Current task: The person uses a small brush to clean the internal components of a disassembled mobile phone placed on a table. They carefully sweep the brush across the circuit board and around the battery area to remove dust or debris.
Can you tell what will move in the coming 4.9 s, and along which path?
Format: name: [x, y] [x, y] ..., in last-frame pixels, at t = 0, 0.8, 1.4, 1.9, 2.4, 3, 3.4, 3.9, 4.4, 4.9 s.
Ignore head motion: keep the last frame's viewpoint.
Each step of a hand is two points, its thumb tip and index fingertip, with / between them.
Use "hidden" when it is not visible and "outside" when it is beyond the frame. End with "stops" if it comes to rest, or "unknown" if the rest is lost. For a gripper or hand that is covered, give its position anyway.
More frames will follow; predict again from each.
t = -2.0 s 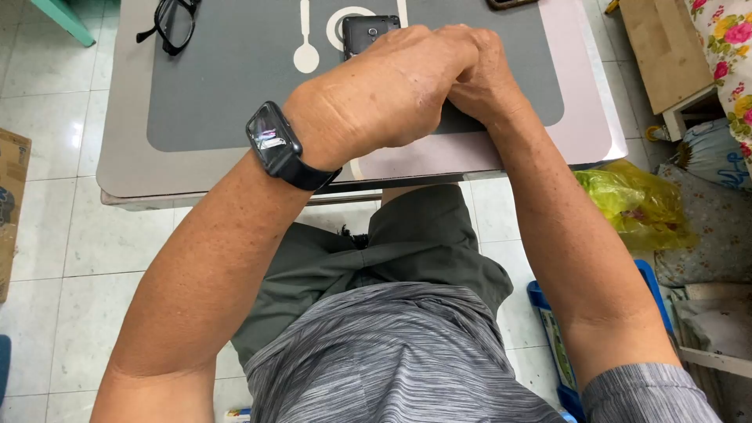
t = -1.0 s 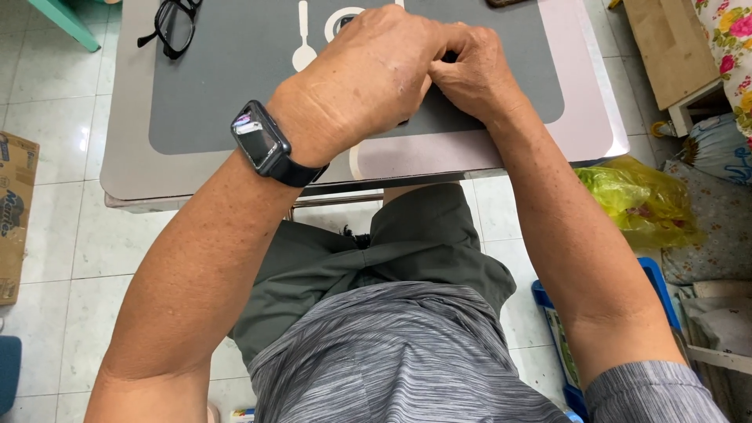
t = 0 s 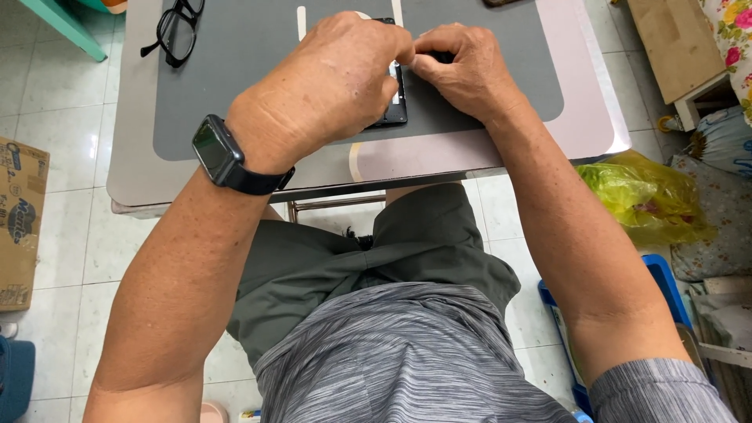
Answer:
left hand: [375, 78]/[400, 68] [379, 68]/[391, 69] [391, 64]/[395, 59] [378, 73]/[392, 72] [377, 76]/[391, 63] [369, 96]/[422, 106] [383, 75]/[381, 72] [382, 77]/[392, 76] [360, 79]/[409, 79] [390, 64]/[391, 70]
right hand: [417, 60]/[405, 60] [416, 59]/[410, 63] [420, 58]/[405, 58] [416, 52]/[422, 66] [423, 58]/[409, 63] [424, 72]/[411, 64] [419, 57]/[403, 59] [418, 55]/[408, 64] [409, 49]/[424, 70] [417, 56]/[407, 55]

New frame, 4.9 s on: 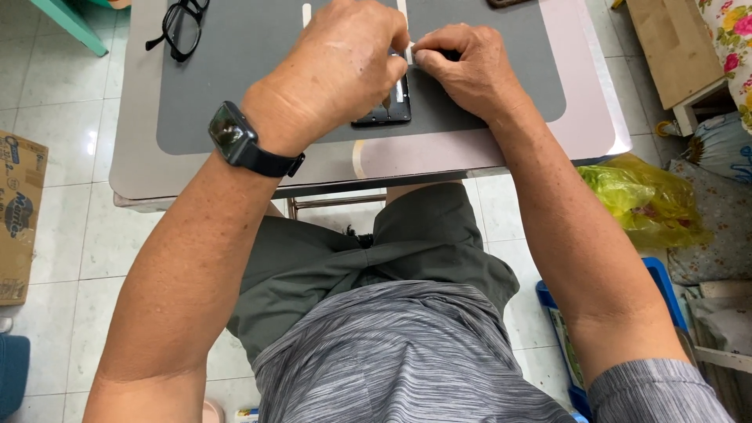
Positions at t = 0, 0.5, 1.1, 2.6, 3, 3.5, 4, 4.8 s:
left hand: [397, 62]/[398, 68] [360, 85]/[412, 84] [370, 76]/[405, 84] [368, 81]/[418, 95] [369, 81]/[400, 75] [396, 66]/[386, 78] [384, 75]/[399, 66] [374, 85]/[405, 101]
right hand: [423, 55]/[413, 54] [423, 57]/[417, 63] [414, 55]/[418, 63] [416, 58]/[422, 64] [418, 49]/[430, 65] [428, 57]/[411, 58] [415, 53]/[415, 59] [423, 59]/[422, 60]

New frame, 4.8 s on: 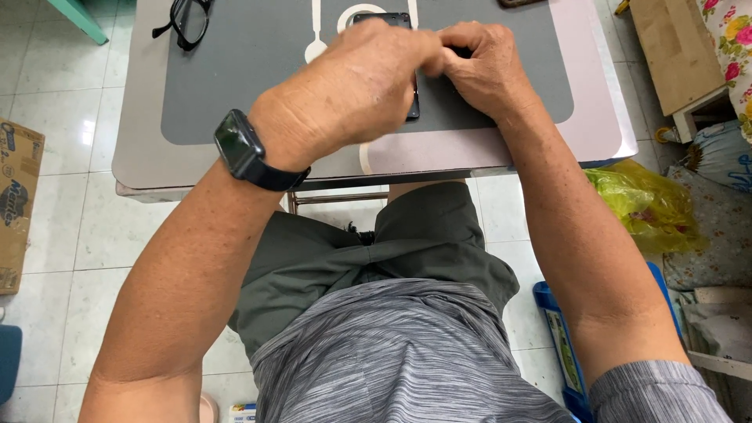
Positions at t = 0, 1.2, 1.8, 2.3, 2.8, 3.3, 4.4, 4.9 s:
left hand: [385, 80]/[415, 96] [396, 71]/[415, 68] [408, 78]/[418, 68] [393, 88]/[430, 84] [379, 90]/[430, 89] [388, 79]/[423, 62] [405, 77]/[406, 57] [390, 79]/[412, 66]
right hand: [433, 56]/[432, 56] [432, 52]/[426, 56] [431, 45]/[442, 61] [432, 53]/[445, 65] [433, 54]/[426, 54] [421, 46]/[428, 58] [437, 52]/[424, 53] [440, 53]/[424, 53]

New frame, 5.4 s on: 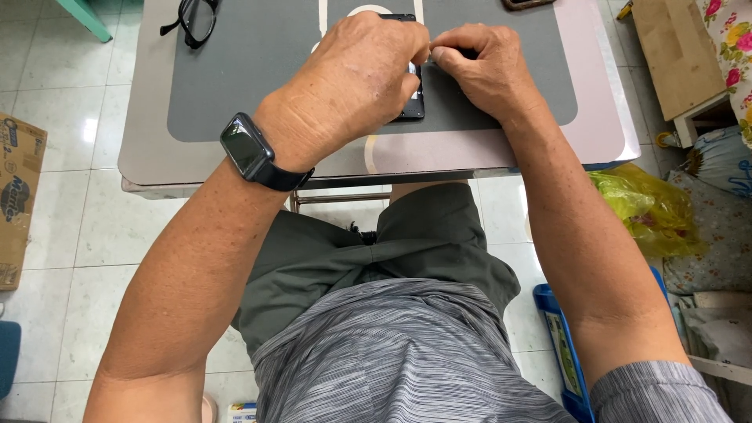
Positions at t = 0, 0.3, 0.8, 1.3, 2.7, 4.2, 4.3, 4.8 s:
small brass screwdriver: hidden [399, 102] [369, 77] [368, 75] hidden hidden hidden hidden
left hand: [404, 77]/[408, 69] [396, 72]/[413, 58] [376, 80]/[387, 62] [372, 77]/[387, 59] [409, 59]/[393, 57] [377, 83]/[432, 88] [391, 96]/[439, 96] [387, 78]/[435, 92]

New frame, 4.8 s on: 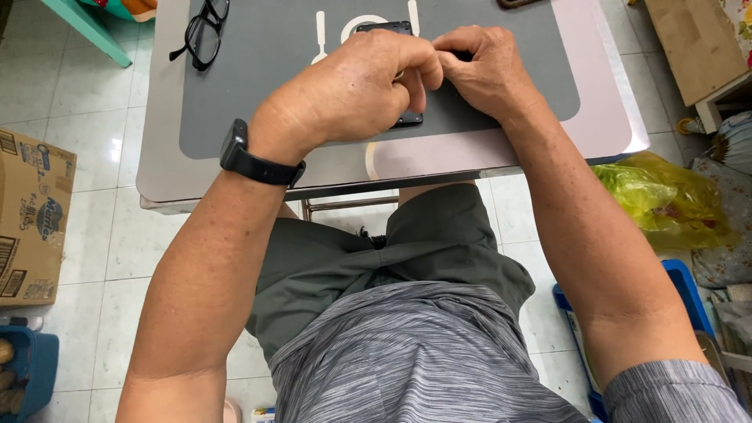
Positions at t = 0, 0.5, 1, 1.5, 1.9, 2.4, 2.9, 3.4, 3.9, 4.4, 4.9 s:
black phone with back cover removed: [389, 74] [389, 74] [389, 74] [389, 74] [389, 74] [389, 74] [389, 74] [389, 74] [389, 74] [371, 13] [378, 44]
left hand: [380, 86]/[429, 95] [391, 70]/[414, 66] [371, 88]/[394, 93] [375, 88]/[395, 95] [367, 102]/[401, 101] [380, 81]/[386, 90] [378, 82]/[365, 98] [374, 91]/[379, 107] [363, 73]/[386, 78] outside [365, 116]/[366, 37]
right hand: [440, 59]/[428, 58] [442, 57]/[426, 57] [438, 55]/[426, 59] [438, 56]/[427, 59] [436, 57]/[428, 57] [438, 56]/[427, 58] [437, 57]/[428, 59] [439, 57]/[428, 59] [438, 37]/[429, 48] [371, 46]/[394, 56] [361, 54]/[372, 54]

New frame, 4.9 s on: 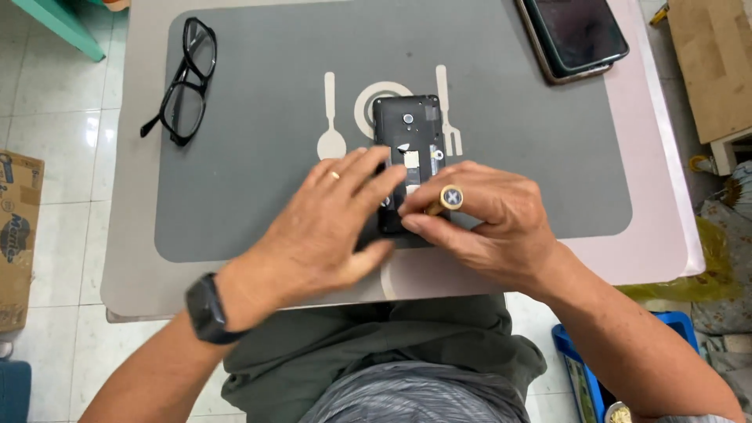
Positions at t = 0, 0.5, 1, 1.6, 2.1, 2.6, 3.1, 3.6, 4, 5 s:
black phone with back cover removed: [410, 163] [410, 124] [406, 112] [409, 115] [422, 122] stops
small brass screwdriver: [441, 204] [444, 140] [419, 116] [414, 122] [427, 131] [440, 131] [432, 139] [438, 140] [429, 137] [444, 144]
left hand: [390, 245]/[403, 171] [417, 185]/[403, 132] [379, 81]/[382, 57] [380, 82]/[384, 62] [385, 86]/[391, 83] [389, 91]/[393, 84] stops
right hand: [403, 216]/[416, 217] [414, 153]/[411, 115] [401, 120]/[406, 100] [409, 113]/[385, 106] [418, 130]/[399, 114] [435, 121]/[418, 109] [439, 130]/[406, 128] [417, 129]/[411, 117] [405, 140]/[399, 127] [433, 126]/[423, 122]

